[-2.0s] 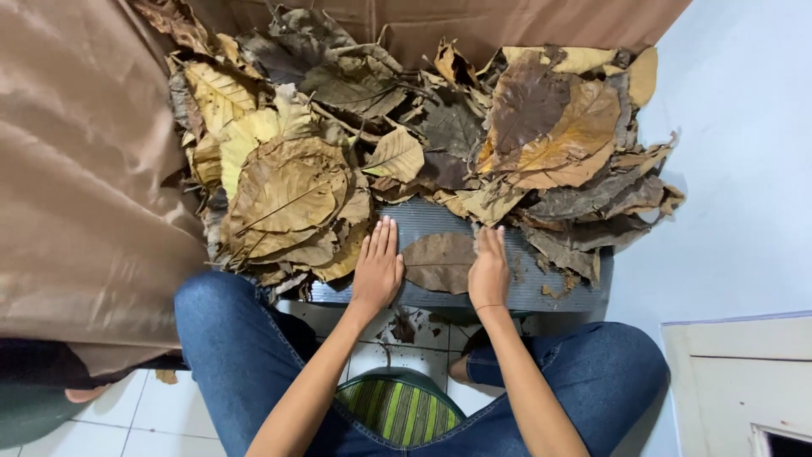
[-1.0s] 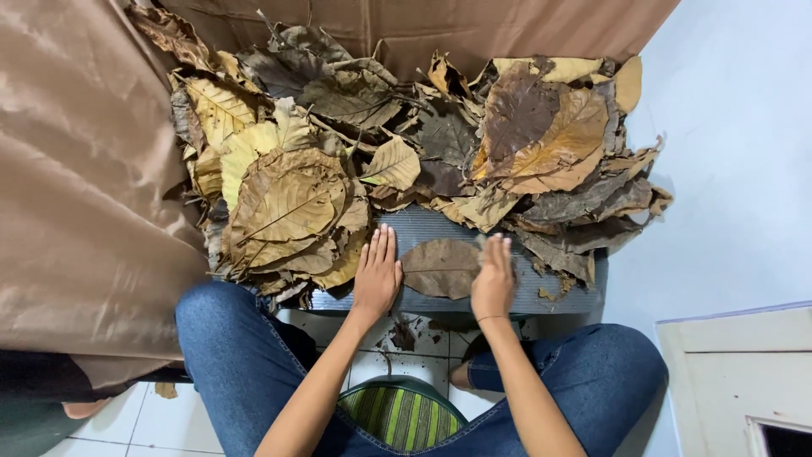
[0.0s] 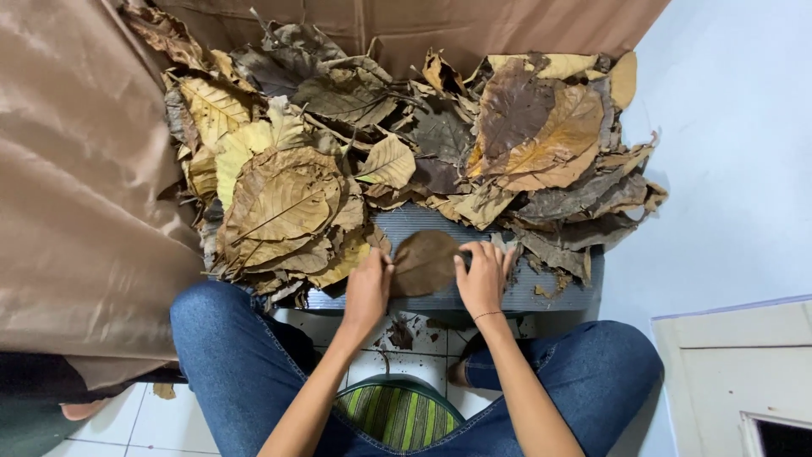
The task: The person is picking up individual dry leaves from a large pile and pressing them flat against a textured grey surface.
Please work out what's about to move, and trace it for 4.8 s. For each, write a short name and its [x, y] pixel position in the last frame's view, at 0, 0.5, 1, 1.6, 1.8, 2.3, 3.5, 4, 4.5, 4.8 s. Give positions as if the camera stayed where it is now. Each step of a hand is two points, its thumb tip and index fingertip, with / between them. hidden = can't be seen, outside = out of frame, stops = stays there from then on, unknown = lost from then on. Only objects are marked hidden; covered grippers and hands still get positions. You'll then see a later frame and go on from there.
smooth oval brown leaf: [422, 263] [288, 188] [288, 201] [289, 213] stops
wrinkled dark brown leaf: [515, 109] [515, 109] [515, 109] [515, 109] [515, 109] [515, 109] [425, 267] [434, 262] stops
small crumpled grey cloth: [505, 251] [505, 251] [505, 251] [505, 251] [505, 251] [501, 266] [491, 253] [487, 248] [425, 249] [437, 246]
left hand: [392, 270]/[389, 269] [255, 223]/[245, 207] [310, 242]/[277, 211] [319, 248]/[285, 211] [339, 238]/[311, 205] [474, 164]/[468, 166] [378, 282]/[372, 289] [399, 269]/[389, 244] [396, 275]/[392, 244] [395, 275]/[392, 244]
right hand: [455, 259]/[462, 254] [337, 233]/[333, 191] [323, 257]/[305, 227] [347, 280]/[336, 234] [400, 285]/[390, 259] [485, 243]/[490, 254] [484, 264]/[500, 245] [491, 260]/[493, 245] [421, 273]/[422, 259] [435, 264]/[425, 247]

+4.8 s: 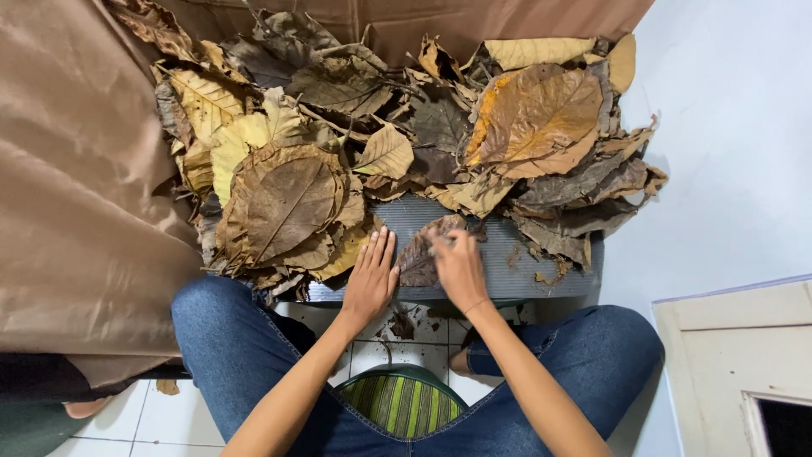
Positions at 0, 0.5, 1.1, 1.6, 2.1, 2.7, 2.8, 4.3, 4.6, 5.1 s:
small crumpled grey cloth: [441, 236] [437, 229] [451, 227] [455, 226] [449, 230] [448, 228] [411, 248] [443, 235] [445, 234] [423, 245]
right hand: [439, 254]/[428, 238] [436, 260]/[417, 242] [453, 248]/[441, 226] [460, 243]/[449, 220] [454, 249]/[442, 226] [447, 246]/[438, 226] [418, 264]/[401, 249] [444, 265]/[426, 245] [455, 253]/[442, 227] [429, 268]/[410, 251]

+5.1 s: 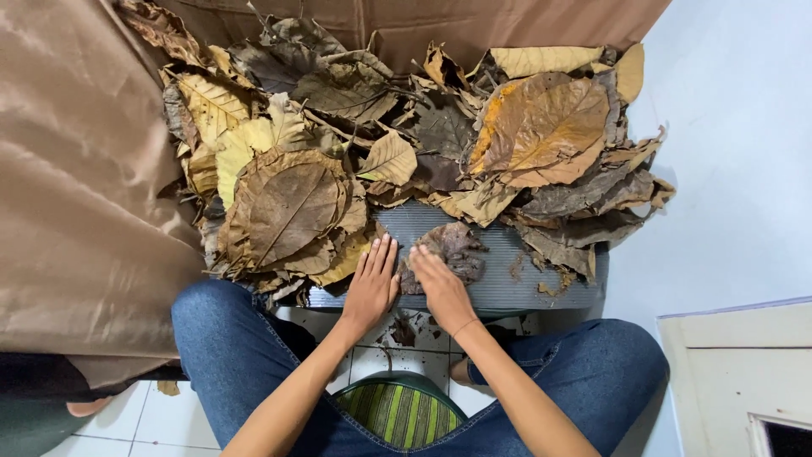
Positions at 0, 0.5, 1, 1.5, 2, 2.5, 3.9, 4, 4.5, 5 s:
small crumpled grey cloth: [424, 253] [437, 240] [459, 232] [477, 236] [472, 252] [457, 256] [441, 245] [442, 245] [460, 236] [488, 237]
right hand: [429, 276]/[411, 259] [442, 266]/[423, 246] [465, 256]/[451, 229] [476, 262]/[470, 236] [479, 279]/[468, 249] [464, 286]/[449, 261] [436, 271]/[418, 254] [444, 267]/[430, 248] [462, 261]/[453, 236] [488, 260]/[482, 230]

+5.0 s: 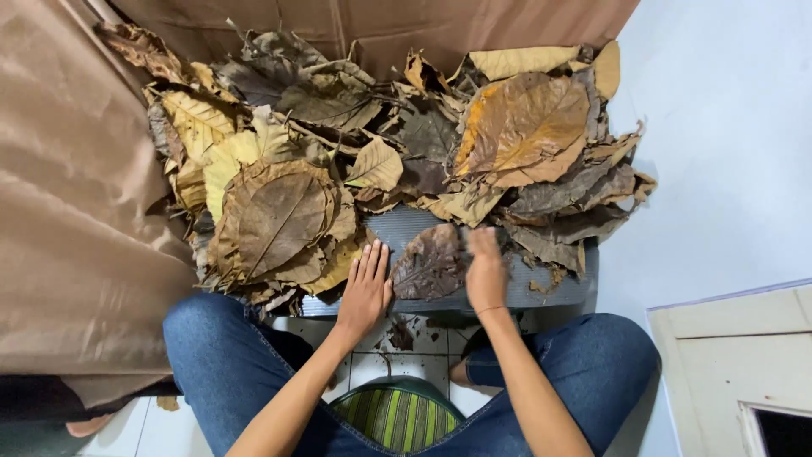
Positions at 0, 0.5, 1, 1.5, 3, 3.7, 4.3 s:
small crumpled grey cloth: [477, 237] [473, 236] [484, 240] [504, 241] [477, 250] [408, 268] [404, 232]
left hand: [390, 280]/[388, 247] [390, 280]/[388, 247] [390, 279]/[388, 247] [372, 276]/[383, 255] [392, 275]/[389, 262] [428, 278]/[417, 269] [412, 258]/[414, 232]
right hand: [479, 260]/[472, 230] [472, 251]/[470, 229] [490, 262]/[485, 233] [455, 253]/[450, 235] [478, 259]/[480, 247] [444, 257]/[440, 248] [446, 262]/[440, 240]

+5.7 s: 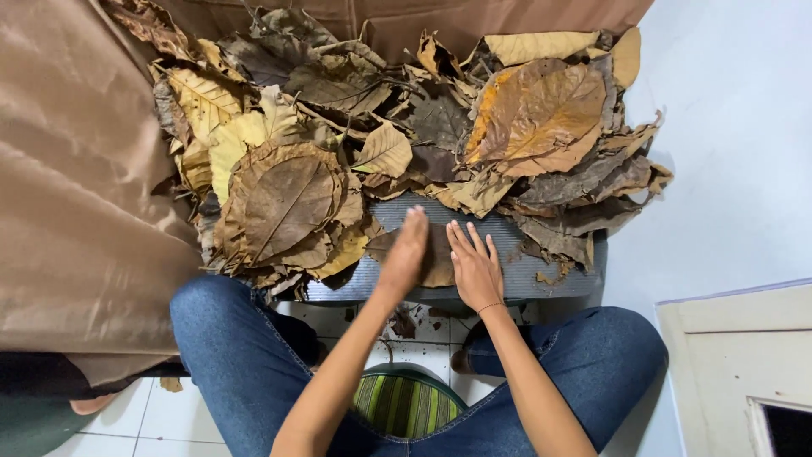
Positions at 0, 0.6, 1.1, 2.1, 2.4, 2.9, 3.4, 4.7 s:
wrinkled dark brown leaf: [429, 254] [429, 254] [429, 254] [429, 254] [429, 254] [429, 254] [422, 248] [450, 254]
small crumpled grey cloth: [415, 216] [386, 207] [397, 209] [386, 206] [384, 208] stops
left hand: [409, 243]/[420, 217] [389, 236]/[393, 205] [407, 244]/[413, 213] [391, 239]/[395, 208] [403, 204]/[403, 175] [379, 251]/[380, 232] [378, 244]/[375, 218] [423, 257]/[426, 266]
right hand: [452, 252]/[446, 231] [449, 250]/[444, 233] [450, 250]/[446, 231] [451, 251]/[447, 233] [447, 251]/[447, 235] [456, 246]/[457, 229] [460, 243]/[454, 239] [483, 225]/[483, 206]

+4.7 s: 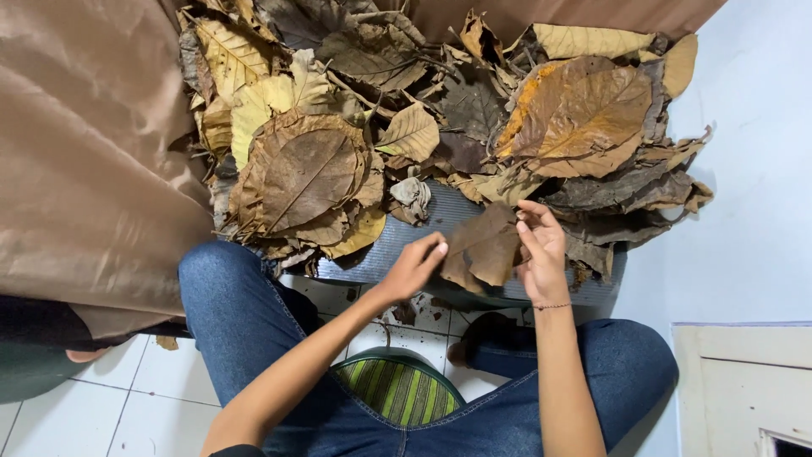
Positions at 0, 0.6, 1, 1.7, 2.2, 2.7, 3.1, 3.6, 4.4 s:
wrinkled dark brown leaf: [482, 248] [325, 178] [287, 171] [276, 159] stops
glossy orange-brown leaf: [577, 110] [577, 110] [577, 110] [577, 110] [577, 110] [575, 105] [580, 109] [479, 227] [456, 235]
left hand: [447, 247]/[448, 256] [294, 191]/[288, 183] [264, 197]/[227, 188] [322, 200]/[305, 165] [342, 190]/[308, 155] [533, 180]/[520, 166] [538, 164]/[529, 163] [411, 252]/[407, 251] [407, 212]/[401, 201]
right hand: [518, 222]/[521, 203] [380, 169]/[370, 138] [312, 203]/[303, 164] [323, 198]/[308, 172] [418, 231]/[412, 211] [507, 237]/[510, 239] [502, 218]/[521, 246] [563, 238]/[552, 248] [495, 230]/[512, 219]

